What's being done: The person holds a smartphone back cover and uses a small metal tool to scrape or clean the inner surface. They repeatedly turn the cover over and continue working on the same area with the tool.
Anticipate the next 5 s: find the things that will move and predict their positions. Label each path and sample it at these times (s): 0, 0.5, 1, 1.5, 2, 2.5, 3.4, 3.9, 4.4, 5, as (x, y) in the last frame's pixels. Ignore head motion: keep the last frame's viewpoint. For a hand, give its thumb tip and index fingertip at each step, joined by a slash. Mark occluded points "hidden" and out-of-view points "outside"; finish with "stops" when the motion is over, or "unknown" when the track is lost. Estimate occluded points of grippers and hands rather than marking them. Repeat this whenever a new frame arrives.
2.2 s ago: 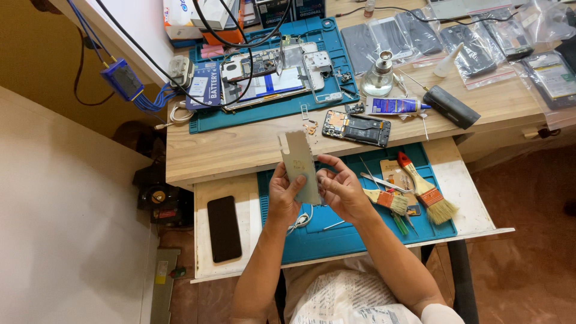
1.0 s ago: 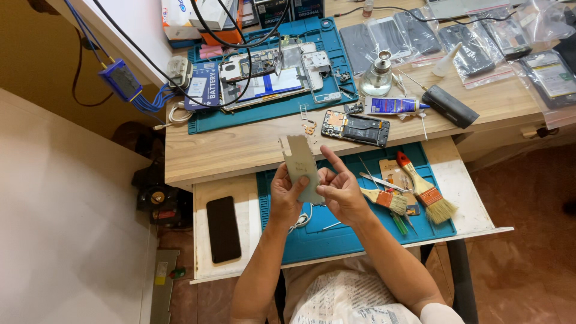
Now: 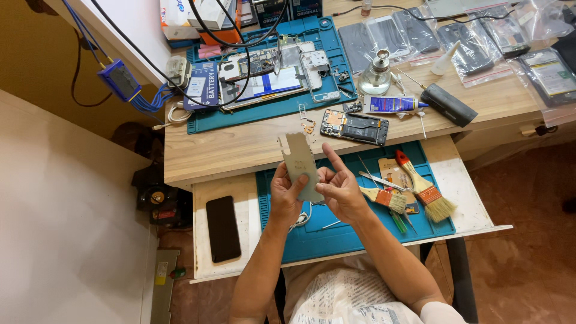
grey-green smartphone back cover: (301, 167) (295, 166) (289, 162) (284, 163) (282, 160) (285, 164) (292, 165) stops
slim silver craft knife: hidden hidden hidden (343, 192) (346, 194) (368, 181) (323, 169) (324, 180) (321, 188) (326, 195)
left hand: (306, 176)/(297, 159) (300, 174)/(291, 159) (290, 168)/(283, 159) (287, 168)/(278, 160) (288, 166)/(276, 158) (294, 171)/(276, 160) (302, 172)/(287, 158) stops
right hand: (317, 187)/(326, 146) (327, 177)/(324, 163) (323, 207)/(311, 196) (325, 225)/(333, 229) (356, 206)/(351, 196) (348, 179)/(344, 171) (326, 170)/(315, 157) (320, 181)/(313, 176) stops

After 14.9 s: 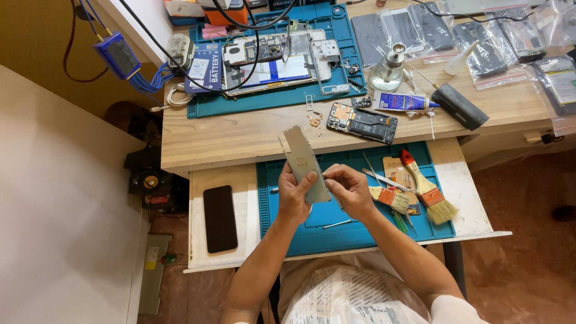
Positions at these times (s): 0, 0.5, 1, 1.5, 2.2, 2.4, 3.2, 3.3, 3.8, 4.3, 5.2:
grey-green smartphone back cover: (304, 165) (304, 165) (304, 165) (304, 165) (304, 165) (304, 165) (305, 165) (304, 164) (303, 165) (304, 165) (303, 177)
left hand: (315, 172)/(306, 162) (315, 172)/(306, 163) (316, 172)/(306, 162) (316, 172)/(306, 162) (315, 172)/(305, 162) (315, 172)/(306, 162) (315, 173)/(305, 162) (315, 173)/(306, 162) (315, 173)/(304, 162) (314, 173)/(305, 162) (308, 170)/(294, 157)

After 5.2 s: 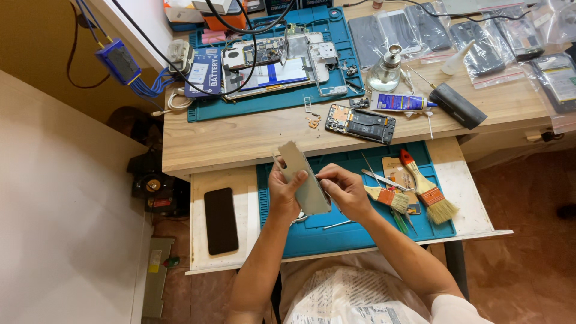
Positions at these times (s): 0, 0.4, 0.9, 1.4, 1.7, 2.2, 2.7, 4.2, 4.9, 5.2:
left hand: (306, 171)/(292, 159) (307, 170)/(294, 160) (306, 170)/(294, 162) (309, 171)/(296, 164) (309, 172)/(297, 164) (310, 173)/(299, 165) stops

